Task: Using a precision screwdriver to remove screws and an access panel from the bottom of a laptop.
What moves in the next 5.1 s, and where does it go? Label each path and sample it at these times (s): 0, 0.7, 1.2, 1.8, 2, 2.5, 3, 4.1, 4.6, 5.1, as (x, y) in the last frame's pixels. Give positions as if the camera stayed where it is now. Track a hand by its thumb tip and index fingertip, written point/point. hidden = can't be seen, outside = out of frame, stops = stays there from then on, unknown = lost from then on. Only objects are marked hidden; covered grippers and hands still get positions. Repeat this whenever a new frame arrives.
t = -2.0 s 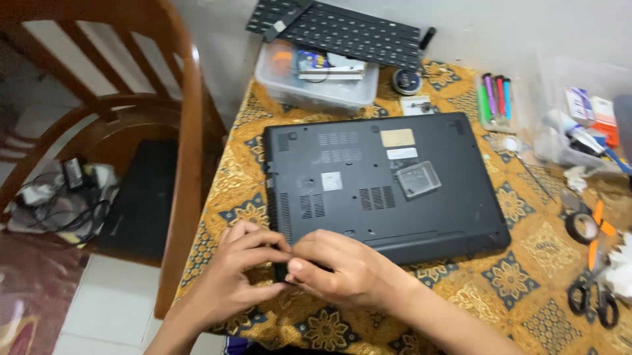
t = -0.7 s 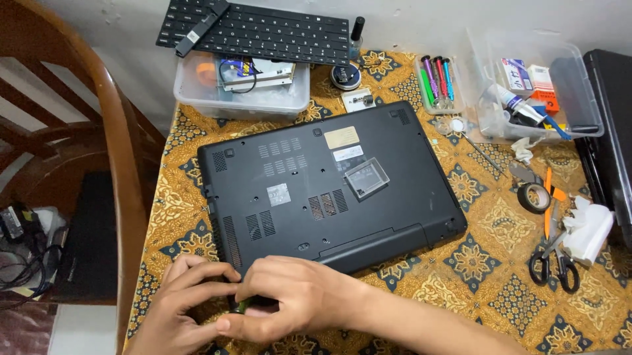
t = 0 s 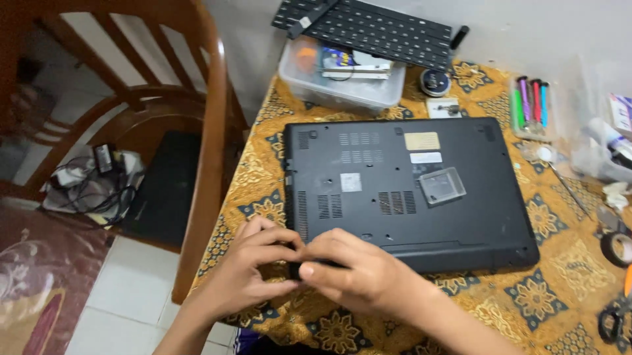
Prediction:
right hand: (311, 279)/(304, 269) (308, 281)/(303, 260) (302, 272)/(299, 278) (307, 286)/(315, 281) (304, 287)/(295, 275) (299, 279)/(311, 274) (300, 273)/(307, 277) (303, 271)/(308, 268) (305, 275)/(304, 261) (304, 270)/(309, 247)

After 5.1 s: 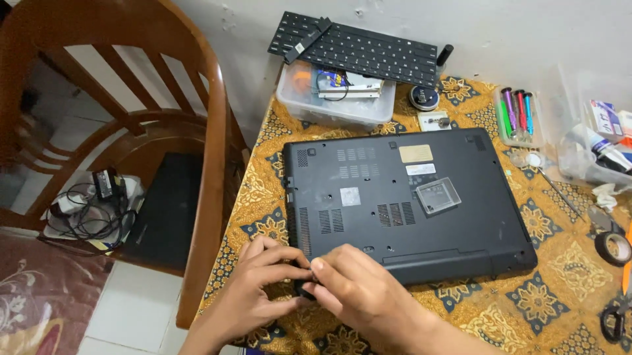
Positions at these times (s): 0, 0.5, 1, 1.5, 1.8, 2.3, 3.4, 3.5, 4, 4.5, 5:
green precision screwdriver: (317, 283) (315, 284) (332, 271) (558, 196) (479, 219) (316, 273) hidden hidden (315, 285) stops
left hand: (308, 293)/(315, 276) (308, 294)/(315, 275) (308, 299)/(316, 275) (300, 294)/(301, 261) (300, 292)/(301, 263) (296, 295)/(296, 262) (299, 290)/(300, 262) (296, 289)/(300, 263) (298, 292)/(300, 263) stops
right hand: (311, 285)/(315, 262) (313, 296)/(322, 287) (323, 280)/(333, 273) (547, 195)/(547, 194) (461, 224)/(523, 201) (322, 286)/(325, 260) (323, 293)/(309, 287) (333, 287)/(319, 282) (317, 298)/(313, 275) (314, 290)/(313, 273) (315, 296)/(317, 283)

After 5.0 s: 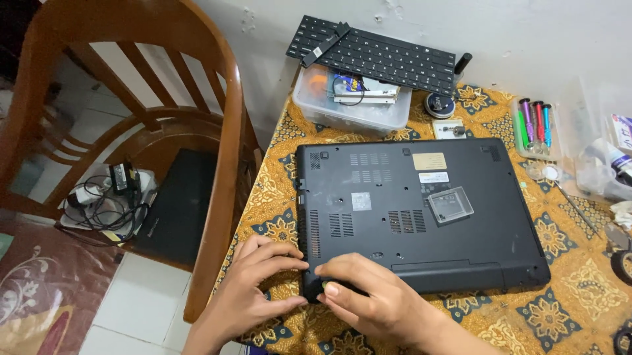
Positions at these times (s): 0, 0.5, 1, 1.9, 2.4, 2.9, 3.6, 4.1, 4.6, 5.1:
green precision screwdriver: (325, 285) (379, 268) (502, 195) (525, 194) (527, 198) (542, 203) (542, 222) (606, 265) (607, 265) (601, 264)
left hand: (308, 298)/(308, 267) (309, 298)/(310, 264) (431, 230)/(434, 207) (452, 230)/(453, 203) (478, 218)/(473, 213) (477, 221)/(471, 216) (466, 242)/(464, 240) (550, 279)/(539, 271) (546, 273)/(539, 257) (549, 276)/(543, 265)
right hand: (323, 299)/(328, 286) (364, 280)/(366, 264) (479, 208)/(530, 176) (506, 201)/(568, 176) (517, 202)/(569, 182) (523, 204)/(597, 188) (508, 231)/(602, 207) (578, 279)/outside (578, 276)/outside (575, 273)/outside

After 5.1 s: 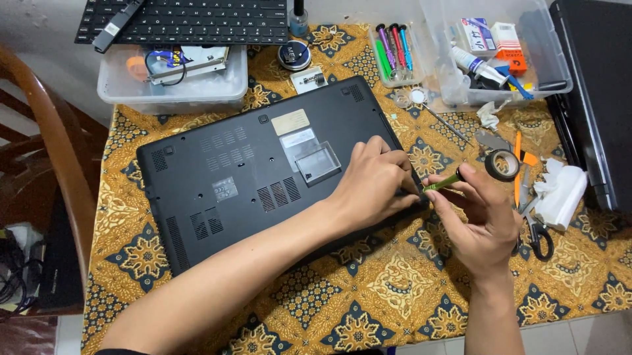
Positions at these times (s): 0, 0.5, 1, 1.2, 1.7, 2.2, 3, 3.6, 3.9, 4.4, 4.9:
green precision screwdriver: (443, 182) (459, 184) (428, 188) (438, 187) (477, 190) (467, 190) (462, 187) (445, 188) (440, 190) (434, 185) (435, 192)
left hand: (419, 204)/(413, 195) (371, 198)/(362, 186) (338, 199)/(331, 195) (345, 200)/(336, 196) (419, 200)/(413, 192) (416, 197)/(414, 191) (360, 225)/(384, 199) (367, 228)/(386, 197) (364, 226)/(386, 199) (359, 227)/(383, 199) (353, 227)/(383, 199)
right hand: (430, 197)/(462, 170) (441, 197)/(485, 166) (419, 202)/(444, 175) (430, 200)/(458, 177) (456, 196)/(518, 176) (448, 201)/(501, 176) (444, 192)/(493, 165) (432, 203)/(473, 171) (430, 204)/(465, 175) (423, 205)/(451, 174) (419, 200)/(452, 186)

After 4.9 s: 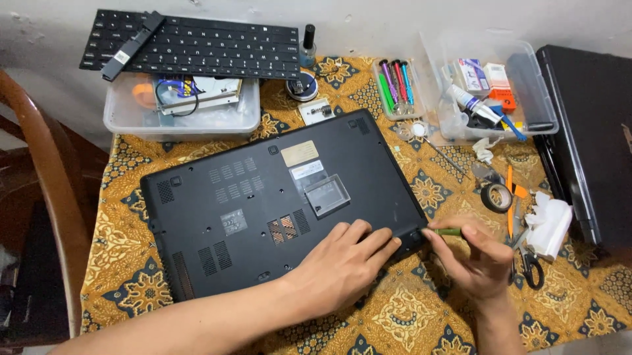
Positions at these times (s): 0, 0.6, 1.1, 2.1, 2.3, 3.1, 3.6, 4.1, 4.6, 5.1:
left hand: (366, 263)/(396, 236) (366, 264)/(395, 238) (366, 264)/(395, 238) (319, 201)/(317, 202) (317, 207)/(314, 209) (302, 206)/(317, 216) (306, 206)/(321, 215) (304, 208)/(320, 216) (311, 205)/(326, 195) (326, 202)/(329, 190)
right hand: (427, 236)/(467, 231) (434, 240)/(466, 221) (431, 245)/(466, 228) (438, 245)/(469, 228) (427, 236)/(461, 233) (422, 244)/(466, 232) (434, 247)/(462, 211) (422, 239)/(468, 222) (418, 239)/(462, 220) (429, 235)/(475, 213)

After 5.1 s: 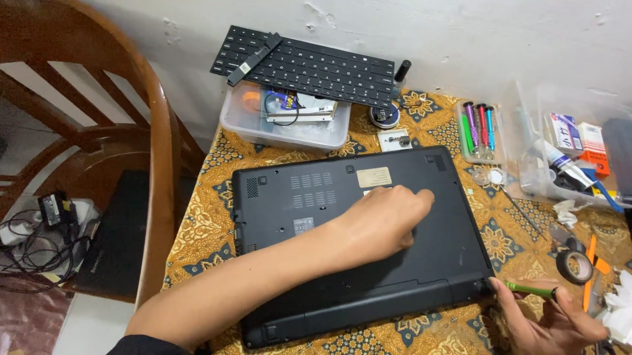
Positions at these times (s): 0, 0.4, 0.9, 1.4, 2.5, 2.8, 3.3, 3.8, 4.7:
green precision screwdriver: (528, 289) (521, 290) (518, 290) (522, 294) (532, 294) (526, 290) outside outside (517, 316)
left hand: (395, 231)/(404, 220) (381, 231)/(390, 223) (373, 229)/(386, 225) (367, 220)/(387, 226) (366, 218)/(382, 223) (390, 228)/(394, 225) (490, 329)/(487, 296) (498, 334)/(496, 308) (481, 304)/(482, 288)
right hand: (497, 289)/(563, 279) (485, 289)/(552, 276) (497, 297)/(550, 283) (490, 286)/(553, 306) (504, 290)/(570, 291) (498, 288)/(545, 280) (556, 351)/outside (524, 345)/outside (494, 319)/(544, 323)

